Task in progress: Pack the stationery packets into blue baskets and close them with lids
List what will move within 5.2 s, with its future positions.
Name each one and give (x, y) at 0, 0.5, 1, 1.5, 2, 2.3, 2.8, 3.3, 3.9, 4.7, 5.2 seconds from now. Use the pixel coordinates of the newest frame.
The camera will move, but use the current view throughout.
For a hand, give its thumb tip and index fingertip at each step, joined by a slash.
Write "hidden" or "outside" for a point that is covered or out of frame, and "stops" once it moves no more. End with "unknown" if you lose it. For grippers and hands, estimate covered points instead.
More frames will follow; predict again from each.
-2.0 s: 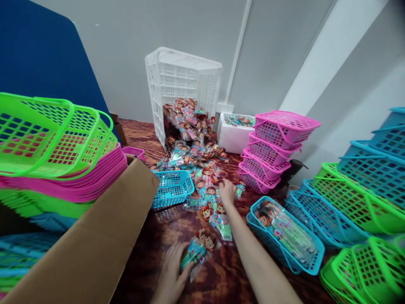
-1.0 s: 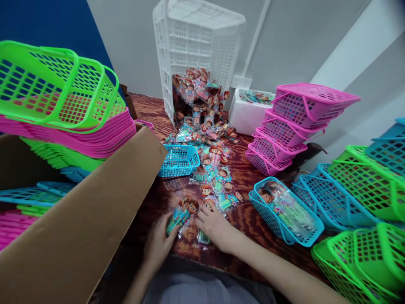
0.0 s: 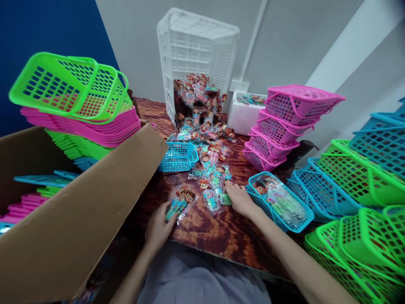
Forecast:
stack of cartoon stationery packets: (179, 203) (180, 202) (177, 203) (198, 201) (204, 238) (209, 236) (205, 233) (211, 236) (204, 227) (203, 232) (202, 233)
green cartoon stationery packet: (225, 194) (218, 189) (207, 206) (209, 215) (216, 208) (212, 217) (209, 224) (213, 231) hidden hidden hidden
cartoon boy stationery packet: hidden hidden (217, 184) (217, 184) (217, 184) (217, 184) (217, 184) (217, 184) (217, 184) (200, 195) (201, 198)
cartoon girl stationery packet: (209, 194) (209, 194) (209, 194) (209, 194) (209, 194) (209, 194) (209, 194) (209, 194) (219, 205) (213, 206) (204, 203)
left hand: (174, 211)/(172, 203) (174, 211)/(173, 203) (172, 210)/(170, 202) (194, 210)/(193, 201) (190, 234)/(195, 233) (197, 230)/(203, 226) (195, 233)/(198, 214) (200, 230)/(211, 220) (191, 229)/(197, 225) (186, 231)/(195, 228) (186, 232)/(195, 227)
right hand: (234, 198)/(225, 191) (218, 177)/(212, 177) (218, 205)/(210, 203) (219, 213)/(206, 207) (221, 213)/(216, 208) (226, 229)/(213, 213) (227, 234)/(211, 223) (223, 234)/(211, 227) (224, 201)/(222, 198) (219, 209)/(216, 207) (210, 203)/(207, 195)

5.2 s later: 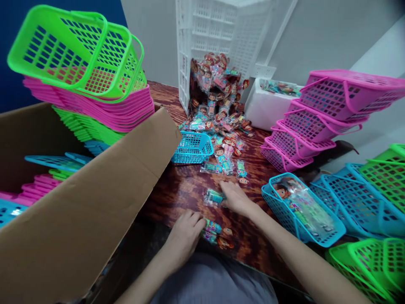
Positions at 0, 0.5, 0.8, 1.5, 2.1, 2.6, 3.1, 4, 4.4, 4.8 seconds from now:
stack of cartoon stationery packets: (216, 234) (215, 232) (212, 228) (210, 226) (214, 225) (216, 224) stops
cartoon boy stationery packet: (216, 196) (218, 207) (218, 211) (217, 211) (216, 215) hidden hidden hidden hidden hidden
cartoon girl stationery packet: (216, 199) (217, 210) (217, 213) (216, 214) (215, 217) hidden hidden hidden hidden hidden
teal cartoon stationery packet: (212, 168) (212, 168) (212, 168) (212, 168) (212, 168) (212, 166) (224, 184) (234, 183) (233, 188) (235, 180)
left hand: (198, 230)/(208, 226) (197, 230)/(207, 222) (196, 228)/(208, 211) (195, 230)/(198, 199) (197, 224)/(212, 203) (200, 225)/(212, 213) (199, 224)/(213, 212) (198, 224)/(212, 213) (198, 222)/(212, 212) (201, 224)/(213, 214)
right hand: (223, 202)/(220, 193) (227, 216)/(222, 212) (231, 220)/(226, 218) (229, 219)/(221, 217) (223, 219)/(215, 218) (216, 166)/(210, 164) (218, 176)/(223, 176) (232, 187)/(229, 189) (228, 180)/(228, 183) (240, 182)/(234, 181)

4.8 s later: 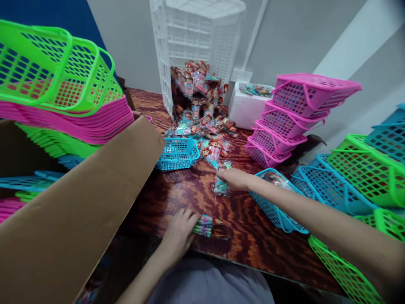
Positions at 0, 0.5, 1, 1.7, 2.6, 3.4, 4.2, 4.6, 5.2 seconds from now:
stack of cartoon stationery packets: (208, 226) (208, 227) (205, 226) (208, 224) (241, 216) (289, 183) (273, 188) (263, 190) (258, 196)
teal cartoon stationery packet: (221, 182) (226, 189) (202, 208) (206, 212) hidden hidden hidden hidden hidden
blue plastic basket: (280, 201) (280, 201) (280, 201) (280, 201) (280, 201) (280, 201) (280, 201) (280, 201) (268, 199)
left hand: (191, 230)/(202, 218) (192, 231)/(201, 218) (190, 231)/(202, 219) (192, 225)/(204, 209) (246, 223)/(240, 216) (282, 162)/(285, 182) (274, 189)/(256, 173) (255, 188)/(244, 169) (244, 188)/(246, 173)
right hand: (227, 182)/(221, 182) (226, 184)/(224, 183) (210, 215)/(200, 204) (209, 213)/(208, 214) (279, 228)/(270, 217) (296, 186)/(288, 174) (277, 182)/(279, 182) (271, 181)/(277, 179) (264, 181)/(259, 175)

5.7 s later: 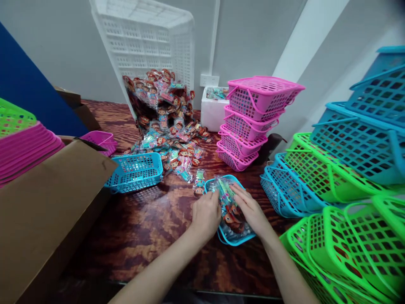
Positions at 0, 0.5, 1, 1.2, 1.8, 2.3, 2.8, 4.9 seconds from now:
stack of cartoon stationery packets: (230, 207) (237, 206) (225, 205) (217, 213) (202, 213) (213, 215) (216, 213) hidden
blue plastic basket: (231, 212) (232, 210) (223, 205) (216, 214) (209, 220) (211, 219) (212, 217) hidden
left hand: (216, 202)/(220, 195) (234, 210)/(235, 199) (223, 204)/(225, 190) (212, 213)/(219, 197) (194, 210)/(201, 214) (209, 217)/(210, 198) (216, 220)/(212, 198) (227, 229)/(227, 212)
right hand: (234, 197)/(228, 187) (248, 193)/(241, 192) (230, 192)/(227, 184) (223, 204)/(223, 194) (206, 204)/(204, 193) (224, 210)/(215, 195) (221, 207)/(216, 193) unknown

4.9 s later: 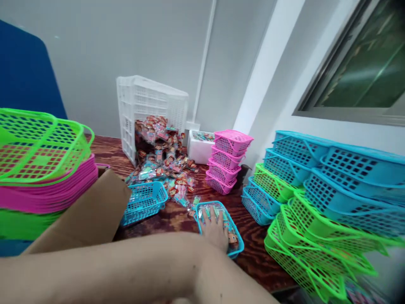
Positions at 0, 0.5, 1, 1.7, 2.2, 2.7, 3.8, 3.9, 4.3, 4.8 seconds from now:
blue perforated lid: hidden (228, 223) (223, 221) (222, 221) (212, 219) (223, 221) (223, 223) (222, 223) (222, 227) (222, 228)
left hand: (236, 227)/(233, 215) (240, 233)/(238, 218) (222, 218)/(222, 210) (211, 214)/(199, 207) (204, 218)/(195, 210) (208, 221)/(206, 209) (210, 228)/(200, 210) (211, 229)/(201, 212) (208, 229)/(199, 212) (203, 224)/(200, 215)

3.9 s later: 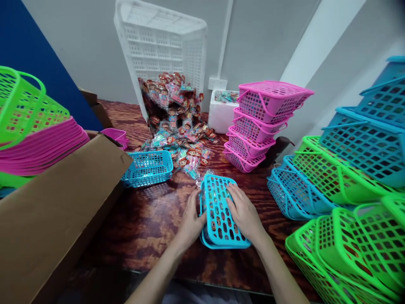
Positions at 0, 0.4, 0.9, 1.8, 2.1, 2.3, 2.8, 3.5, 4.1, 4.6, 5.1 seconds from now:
blue plastic basket: (223, 216) (222, 216) (222, 216) (218, 216) (216, 216) (216, 212) (219, 210) (227, 212) (227, 215) (228, 217) (226, 218)
left hand: (209, 212)/(202, 191) (206, 211)/(199, 191) (201, 205)/(201, 194) (202, 213)/(205, 208) (202, 210)/(206, 210) (201, 208)/(201, 205) (209, 176)/(206, 182) (209, 177)/(210, 180) (210, 178)/(214, 180) (207, 180)/(205, 187) (207, 183)/(206, 187)
right hand: (229, 199)/(226, 187) (222, 196)/(222, 195) (213, 201)/(208, 187) (210, 201)/(209, 187) (207, 200)/(208, 184) (207, 200)/(208, 183) (215, 190)/(213, 182) (232, 188)/(228, 179) (241, 188)/(235, 182) stops

